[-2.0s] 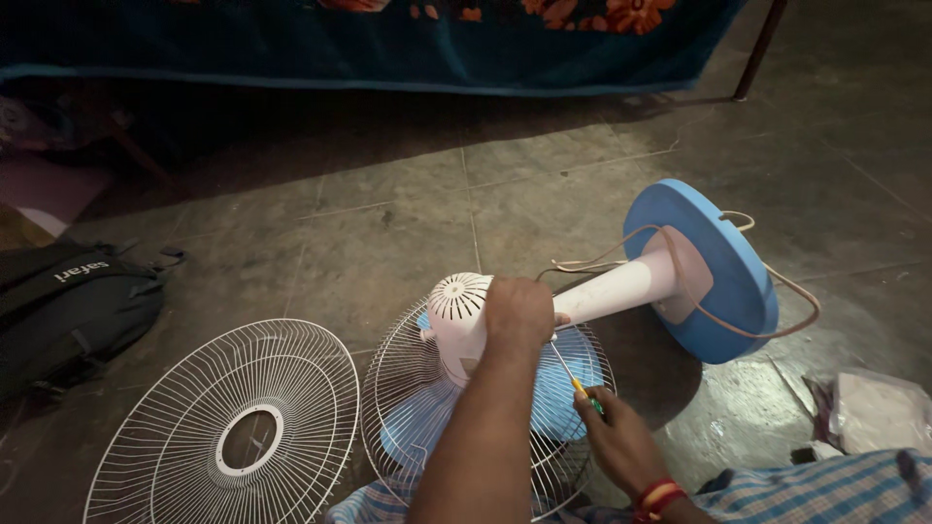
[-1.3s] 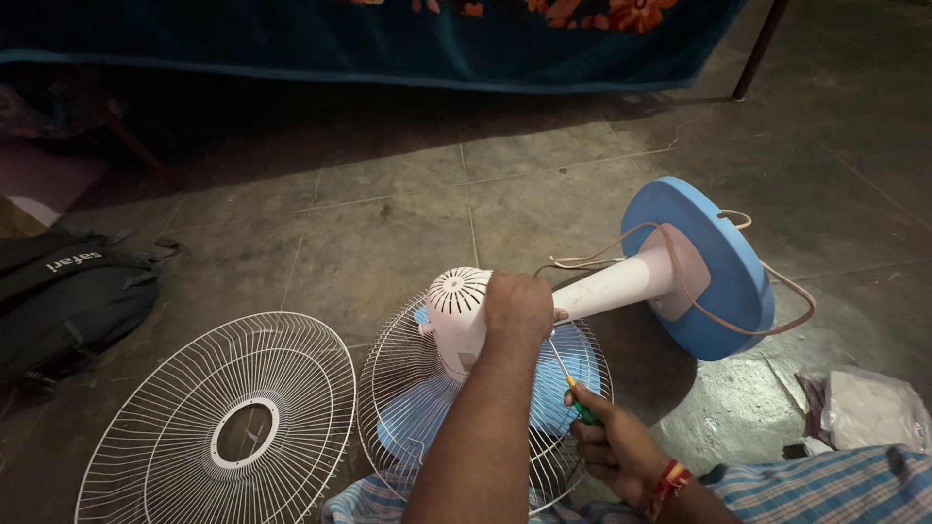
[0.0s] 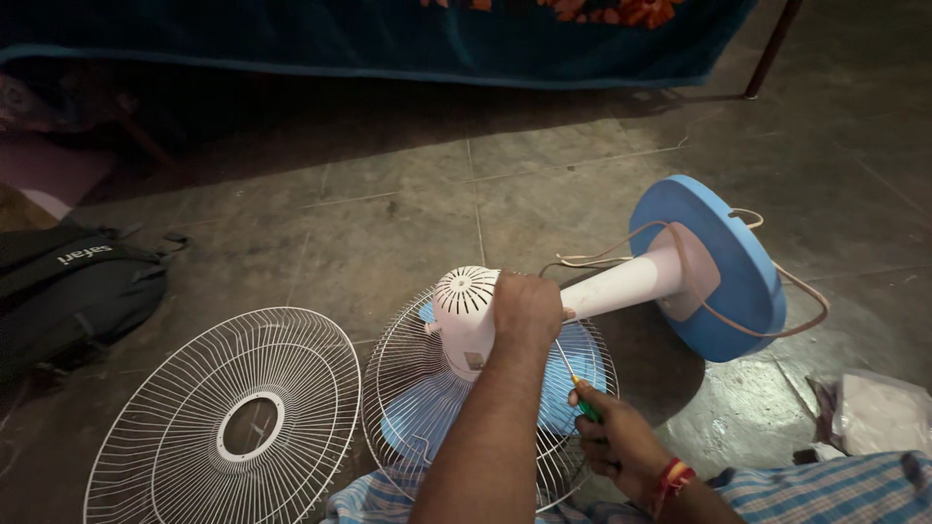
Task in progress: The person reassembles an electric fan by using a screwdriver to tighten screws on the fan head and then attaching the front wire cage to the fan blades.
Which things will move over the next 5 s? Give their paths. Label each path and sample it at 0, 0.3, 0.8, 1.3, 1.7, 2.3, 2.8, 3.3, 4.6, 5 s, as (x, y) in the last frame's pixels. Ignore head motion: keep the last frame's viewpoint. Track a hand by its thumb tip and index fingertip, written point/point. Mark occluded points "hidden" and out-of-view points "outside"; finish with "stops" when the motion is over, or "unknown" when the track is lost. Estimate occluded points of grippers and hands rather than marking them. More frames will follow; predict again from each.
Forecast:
blue and white table fan: (572, 306) (570, 305) (547, 312) (542, 296) (544, 306) (539, 304) (535, 306) (569, 282) (564, 305) (558, 307)
green and yellow screwdriver: (578, 386) (575, 390) (618, 447) (831, 463) (731, 469) stops
clear plastic parts bag: (881, 415) (881, 415) (881, 415) (881, 415) (881, 415) (881, 415) (881, 415) (881, 415) (779, 387) (688, 401)
left hand: (570, 317)/(541, 309) (569, 318)/(542, 310) (528, 307)/(513, 285) (397, 328)/(370, 354) (384, 353)/(366, 406) (377, 374)/(358, 435) (370, 376)/(363, 429) (376, 364)/(392, 373) (359, 390)/(385, 399) (423, 346)/(370, 362)
right hand: (582, 386)/(572, 406) (581, 386)/(569, 403) (605, 422)/(600, 415) (770, 414)/(782, 409) (737, 367)/(758, 343) (712, 343)/(719, 325) (724, 409)/(735, 403) (692, 403)/(704, 408) (777, 381)/(776, 385) (696, 370)/(682, 388)

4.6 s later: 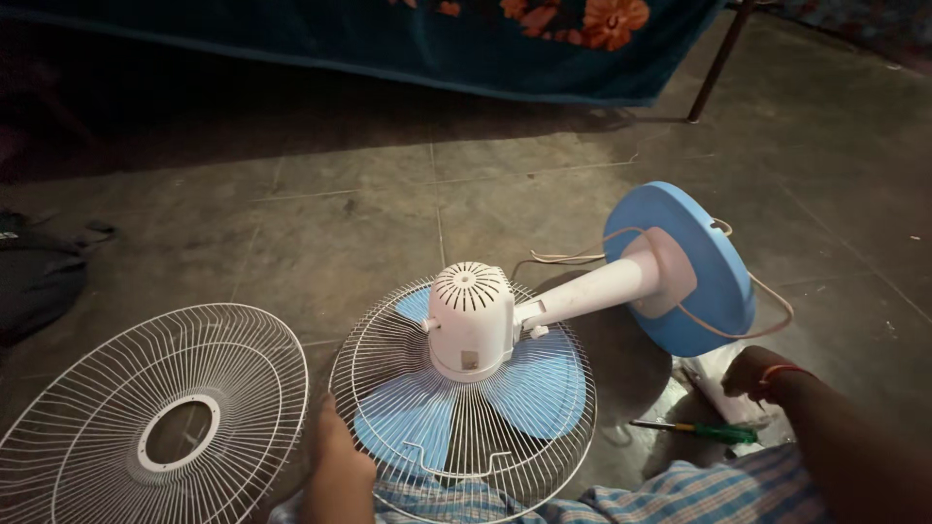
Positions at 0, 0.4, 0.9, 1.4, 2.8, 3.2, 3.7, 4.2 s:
blue and white table fan: (529, 314) (524, 317) (524, 317) (524, 317) (524, 317) (523, 306) (526, 275) (545, 306)
clear plastic parts bag: (728, 390) (651, 405) (537, 381) (532, 376) (737, 427) stops
left hand: (316, 408)/(343, 417) (388, 358)/(329, 377) (519, 380)/(532, 389) (510, 386)/(527, 393) (285, 377)/(302, 410) (319, 384)/(345, 395) (285, 356)/(286, 361) (297, 330)/(307, 355)
right hand: (722, 384)/(721, 389) (653, 376)/(641, 394) (546, 401)/(534, 393) (538, 413)/(536, 398) (696, 365)/(703, 360) (695, 325)/(701, 315) (738, 214)/(749, 222) (736, 212)/(745, 223)

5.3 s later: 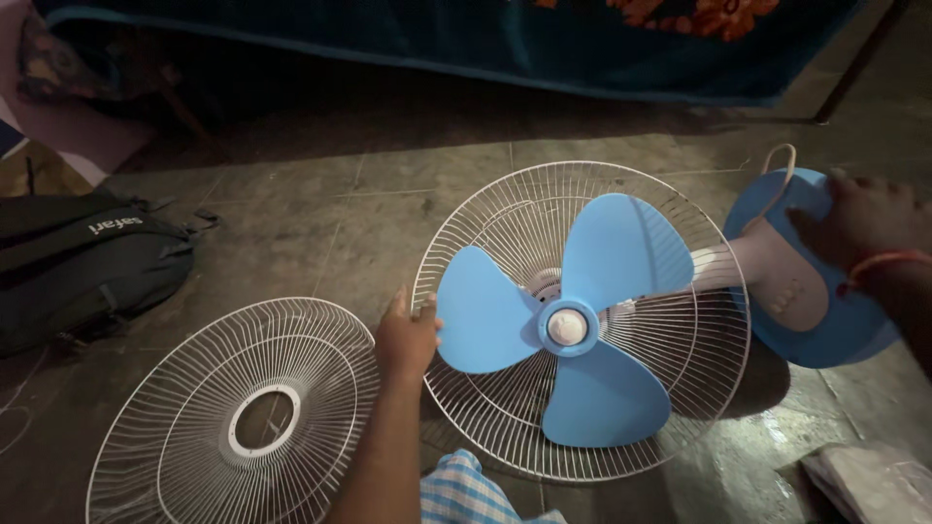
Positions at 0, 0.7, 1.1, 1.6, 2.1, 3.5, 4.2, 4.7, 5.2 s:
white wire front fan cage: (264, 421) (264, 421) (258, 402) (222, 370) (238, 231) (461, 303) (603, 314) (599, 339) (591, 336)
left hand: (432, 295)/(404, 287) (329, 521)/(286, 479) outside/(301, 493) (271, 491)/(267, 482) (225, 397)/(153, 394) (188, 365)/(208, 355) (419, 307)/(424, 306) (440, 316)/(437, 313) (439, 312)/(439, 309)
right hand: (793, 211)/(830, 184) (430, 390)/(432, 351) (405, 411)/(382, 381) (370, 389)/(340, 342) (434, 208)/(438, 151) (635, 250)/(599, 265) (800, 285)/(768, 292) (775, 328)/(757, 306) (740, 334)/(748, 297)

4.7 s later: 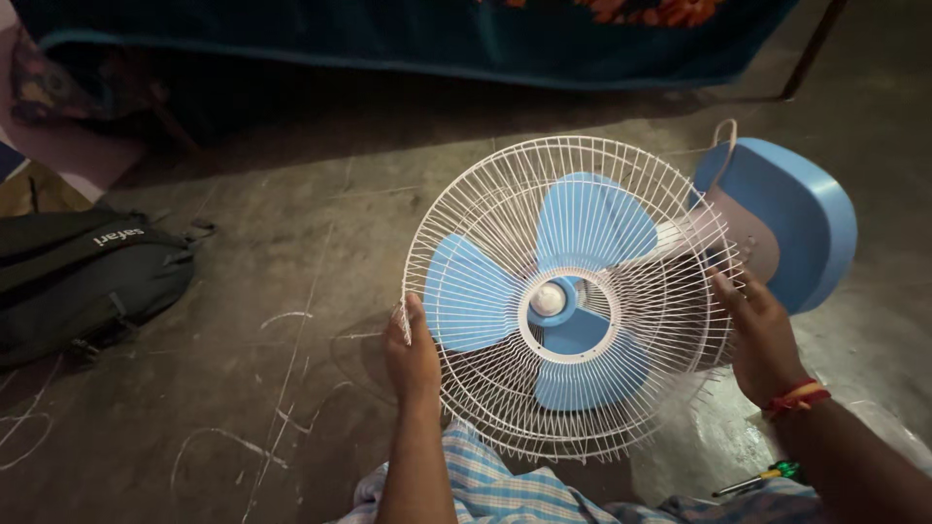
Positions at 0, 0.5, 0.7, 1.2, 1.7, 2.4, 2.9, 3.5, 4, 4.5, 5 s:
left hand: (414, 296)/(415, 295) (414, 292)/(417, 292) (416, 288)/(414, 290) (428, 283)/(411, 279) (443, 305)/(419, 307) (440, 293)/(415, 294) (403, 310)/(410, 324) (403, 314)/(420, 331) (399, 333)/(419, 347) (389, 328)/(403, 339) (381, 339)/(427, 332)
right hand: (722, 282)/(710, 265) (692, 290)/(701, 257) (685, 290)/(691, 259) (675, 290)/(682, 258) (689, 275)/(696, 244) (689, 279)/(704, 242) (709, 273)/(733, 255) (719, 283)/(713, 284) (710, 280)/(700, 274) (717, 278)/(706, 277) (834, 231)/(878, 233)

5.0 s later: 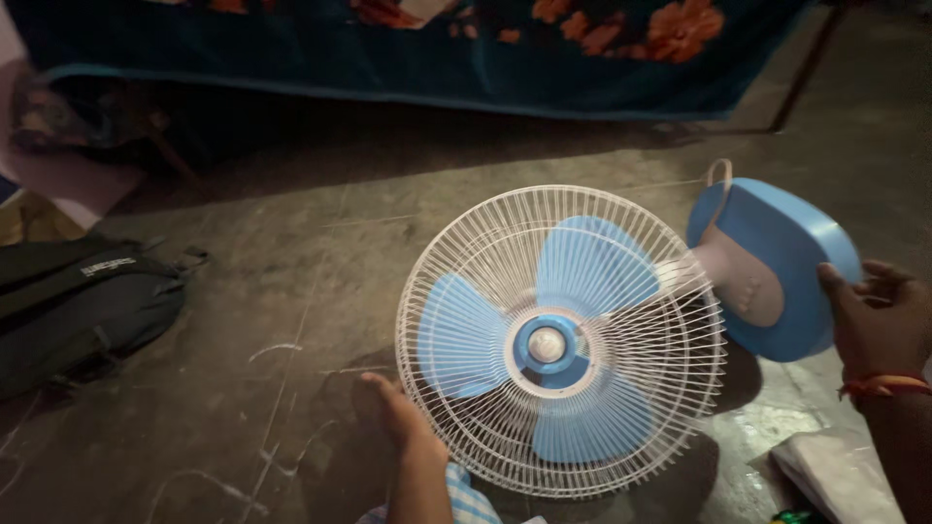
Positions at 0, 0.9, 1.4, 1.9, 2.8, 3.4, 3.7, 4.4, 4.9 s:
blue and white table fan: (600, 320) (586, 326) (589, 325) (583, 329) (606, 322) stops
white wire front fan cage: (555, 346) (525, 347) (523, 344) (526, 352) (581, 358) (564, 354) (567, 351) (562, 342) (566, 340)
left hand: (364, 383)/(413, 373) (355, 390)/(400, 389) (360, 399)/(392, 404) (385, 385)/(399, 401) (428, 355)/(402, 344) (431, 338)/(399, 323) (434, 339)/(401, 326) (436, 337)/(403, 324) (425, 341)/(399, 335)
right hand: (821, 274)/(863, 276) (794, 310)/(828, 349) (795, 313)/(810, 333) (789, 313)/(851, 333) (700, 319)/(712, 305) (665, 322)/(696, 277) (675, 327)/(699, 285) (682, 326)/(710, 283) (683, 319)/(714, 304)

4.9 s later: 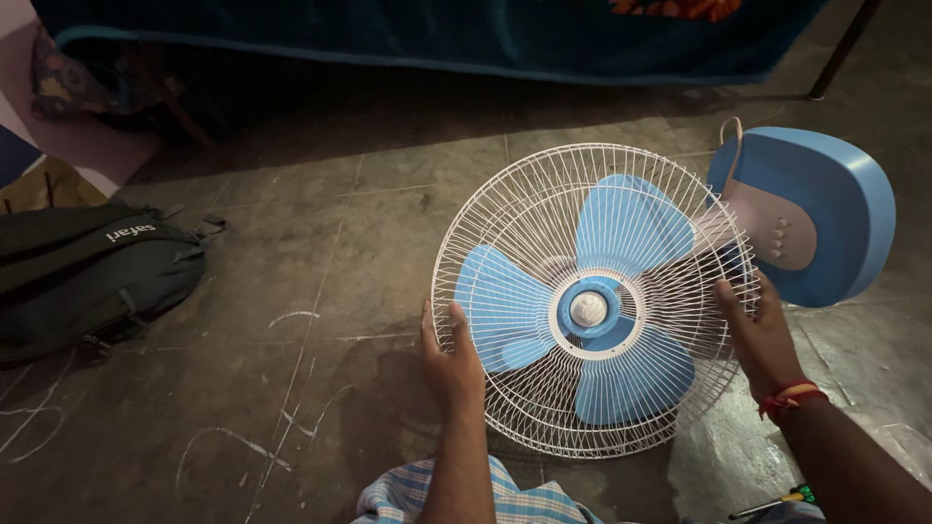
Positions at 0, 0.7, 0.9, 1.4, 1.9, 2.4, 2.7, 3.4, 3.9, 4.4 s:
left hand: (453, 306)/(425, 302) (440, 309)/(421, 310) (448, 312)/(426, 315) (448, 310)/(425, 305) (454, 312)/(426, 308) (449, 310)/(428, 311) (452, 311)/(425, 317) (416, 332)/(426, 329) (424, 344)/(426, 333) (424, 343)/(429, 331)
right hand: (719, 286)/(749, 273) (739, 281)/(757, 280) (732, 284)/(753, 283) (724, 290)/(742, 289) (703, 300)/(726, 292) (704, 294)/(745, 278) (716, 296)/(773, 287) (765, 278)/(741, 279) (750, 292)/(736, 287) (750, 290)/(740, 290)

